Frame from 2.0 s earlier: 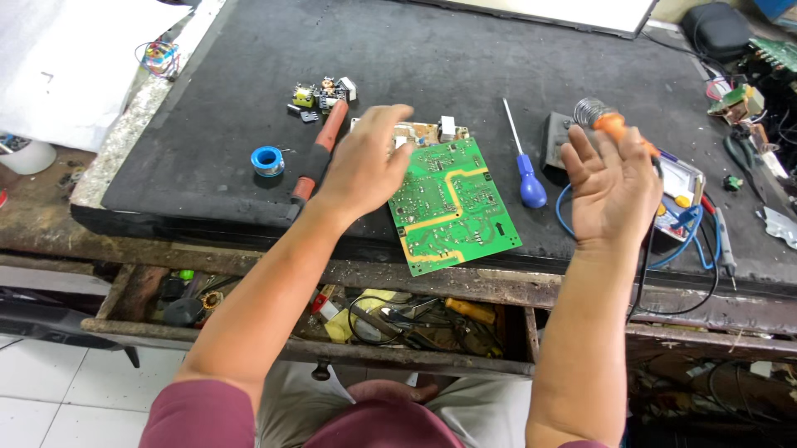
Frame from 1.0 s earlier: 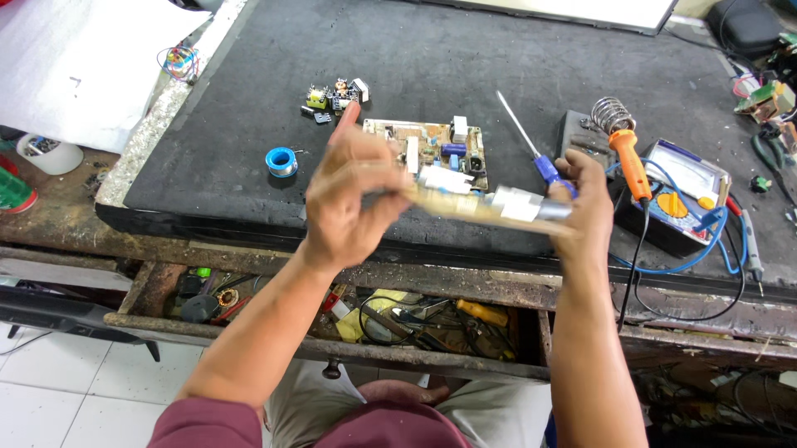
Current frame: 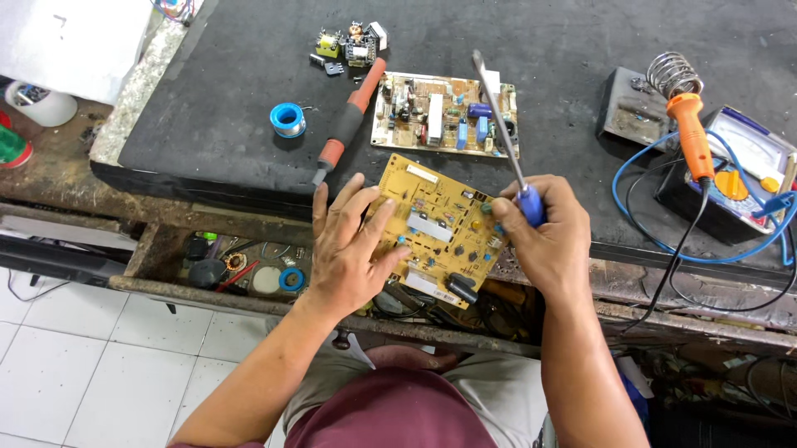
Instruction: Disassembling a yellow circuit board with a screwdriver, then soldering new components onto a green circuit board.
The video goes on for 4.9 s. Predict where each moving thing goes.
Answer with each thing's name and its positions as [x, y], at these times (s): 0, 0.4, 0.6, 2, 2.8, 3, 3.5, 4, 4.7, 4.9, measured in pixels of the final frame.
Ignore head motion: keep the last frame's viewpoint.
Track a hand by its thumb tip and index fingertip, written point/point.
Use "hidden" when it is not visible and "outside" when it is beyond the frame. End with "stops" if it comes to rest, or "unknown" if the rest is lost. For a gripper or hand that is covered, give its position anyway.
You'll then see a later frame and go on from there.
yellow and green circuit board: [436, 230] [440, 232] [435, 220] [446, 153] [446, 146] [444, 155] [441, 153] stops
blue-handled screwdriver: [516, 168] [417, 162] [474, 137] [547, 213] [538, 264] [520, 268] [516, 267] [507, 263] [512, 255] [515, 256]
left hand: [412, 247]/[395, 207] [407, 247]/[395, 206] [389, 248]/[368, 201] [420, 138]/[429, 110] [430, 149]/[430, 148] [435, 171]/[433, 165] [463, 182]/[451, 149] [463, 170]/[452, 152] stops
right hand: [485, 206]/[506, 206] [451, 202]/[458, 193] [474, 205]/[483, 192] [544, 268]/[554, 221] [552, 311]/[567, 282] [531, 310]/[538, 280] [520, 308]/[531, 278] [512, 306]/[522, 275] [521, 302]/[528, 270] [524, 299]/[529, 268]

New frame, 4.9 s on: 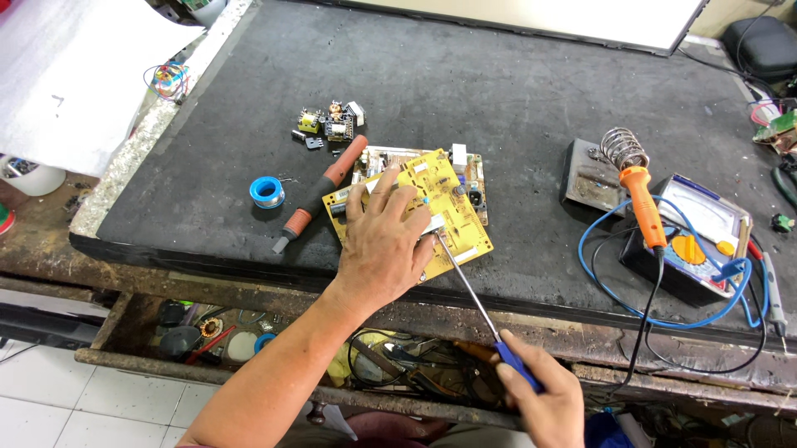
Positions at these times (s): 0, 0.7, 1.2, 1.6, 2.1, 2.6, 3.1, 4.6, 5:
yellow and green circuit board: [410, 221] [408, 224] [408, 236] [407, 239] [407, 243] [409, 242] [406, 237] [407, 246] [408, 247]
blue-handled screwdriver: [491, 324] [495, 326] [504, 335] [522, 325] [514, 336] [509, 328] [494, 332] [472, 350] [472, 349]
left hand: [431, 241]/[422, 226] [432, 237]/[423, 225] [431, 231]/[416, 235] [449, 213]/[461, 191] [457, 198]/[455, 192] [425, 186]/[440, 185] [427, 246]/[438, 235] [431, 263]/[443, 247] [432, 260]/[438, 258]
right hand: [502, 368]/[506, 335] [504, 364]/[523, 327] [517, 372]/[533, 353] [568, 386]/[589, 359] [541, 389]/[552, 374] [557, 370]/[543, 346] [514, 357]/[498, 342] [468, 358]/[461, 374] [464, 357]/[468, 385]

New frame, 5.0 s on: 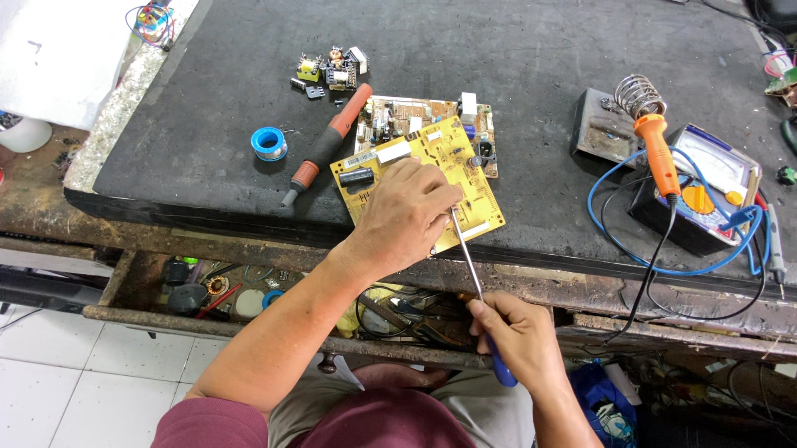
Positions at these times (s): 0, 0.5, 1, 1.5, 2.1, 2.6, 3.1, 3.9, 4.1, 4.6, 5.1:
blue-handled screwdriver: [481, 296] [484, 298] [486, 303] [485, 304] [484, 305] [496, 301] [497, 305] [498, 303] [510, 312] [476, 362] [475, 332]
left hand: [443, 208]/[451, 205] [443, 207]/[455, 195] [446, 199]/[447, 212] [446, 200]/[448, 212] [448, 204]/[462, 205] [443, 205]/[459, 193] [445, 201]/[464, 204] [449, 204]/[451, 209] [456, 205]/[453, 214] [349, 91]/[335, 115] [354, 112]/[352, 73]
right hand: [473, 304]/[477, 330] [481, 300]/[470, 314] [478, 295]/[476, 306] [475, 288]/[474, 300] [465, 283]/[467, 289] [471, 278]/[476, 284] [468, 282]/[479, 284] [472, 283]/[483, 278] [491, 296]/[506, 295] [472, 361]/[472, 355] [475, 376]/[478, 326]

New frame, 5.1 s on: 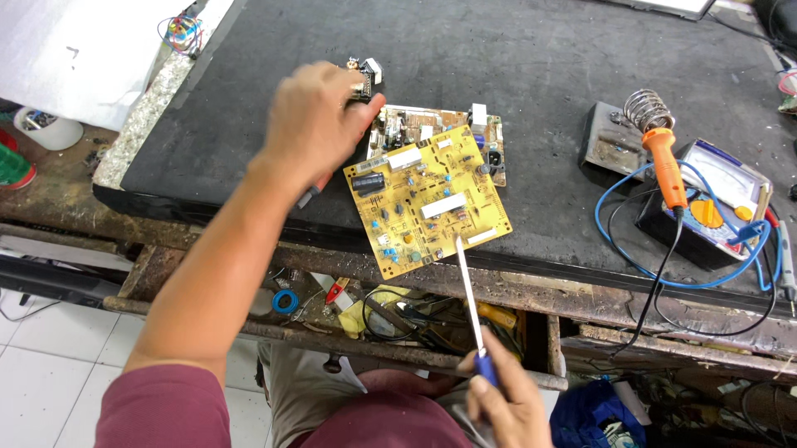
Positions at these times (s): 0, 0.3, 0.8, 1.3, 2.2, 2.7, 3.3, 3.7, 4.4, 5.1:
blue-handled screwdriver: [478, 339] [478, 322] [476, 315] [489, 310] [493, 319] [504, 311] [508, 319] [504, 322] [500, 311] [509, 315]
left hand: [367, 121]/[366, 85] [433, 230]/[438, 187] [436, 234]/[438, 199] [438, 232]/[437, 202] [437, 241]/[436, 205] [418, 222]/[433, 213] [439, 226]/[448, 228] stops
right hand: [477, 382]/[481, 333] [485, 366]/[488, 327] [485, 360]/[485, 321] [490, 345]/[493, 309] [482, 322]/[499, 333] [475, 305]/[492, 313] [475, 301]/[482, 300] [474, 297]/[483, 309] [471, 290]/[475, 302] [472, 290]/[487, 300]

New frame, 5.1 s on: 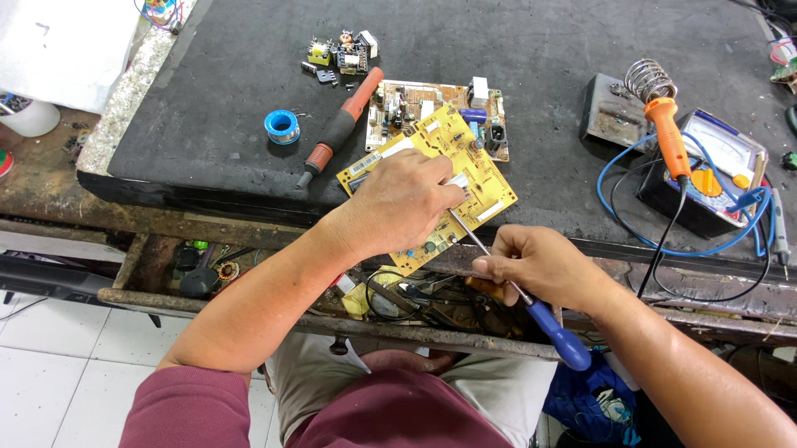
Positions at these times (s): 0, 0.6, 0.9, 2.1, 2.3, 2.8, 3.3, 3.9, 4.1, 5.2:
blue-handled screwdriver: [517, 289] [549, 302] [579, 208] [570, 142] stops
left hand: [440, 202]/[450, 202] [440, 200]/[446, 207] [446, 201]/[446, 209] [448, 211]/[441, 211] [448, 212]/[441, 211] [445, 213]/[439, 213] [455, 178]/[456, 183] [368, 67]/[369, 70] [347, 76]/[340, 64] [367, 199]/[362, 181]
right hand: [477, 266]/[492, 275] [507, 266]/[519, 265] [555, 163]/[575, 178] [457, 193]/[472, 184] [457, 195]/[464, 192] [462, 190]/[466, 194] [479, 184]/[493, 189] [486, 162]/[479, 146] [485, 192]/[484, 179] [341, 81]/[330, 55]

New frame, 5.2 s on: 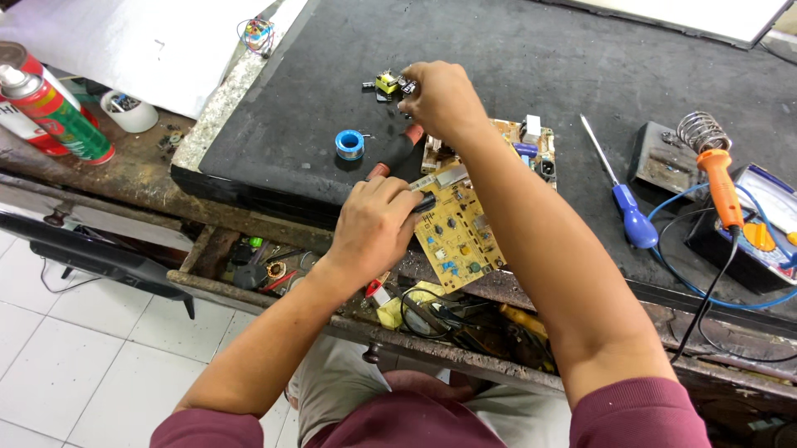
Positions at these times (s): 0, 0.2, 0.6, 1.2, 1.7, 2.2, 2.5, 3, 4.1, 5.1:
yellow and green circuit board: [471, 218] [472, 220] [485, 215] [562, 155] [547, 158] [537, 158] stops
orange soldering iron: [719, 179] [719, 179] [719, 179] [719, 179] [725, 185] [742, 227] [668, 260] [599, 239] [571, 248] [569, 253]
left hand: [420, 219]/[418, 202] [415, 244]/[413, 198] [418, 226]/[420, 187] [486, 172]/[476, 179] [459, 174]/[487, 171] [477, 188]/[478, 169] [480, 186]/[478, 169] [473, 188]/[473, 171] stops
right hand: [406, 112]/[400, 89] [450, 119]/[457, 98] [549, 227]/[553, 209] [657, 155]/[667, 137] [766, 213]/[730, 188] [742, 203]/[762, 231] [673, 242]/[684, 244] [582, 240]/[606, 233] [550, 256]/[571, 244] [552, 260]/[571, 247]

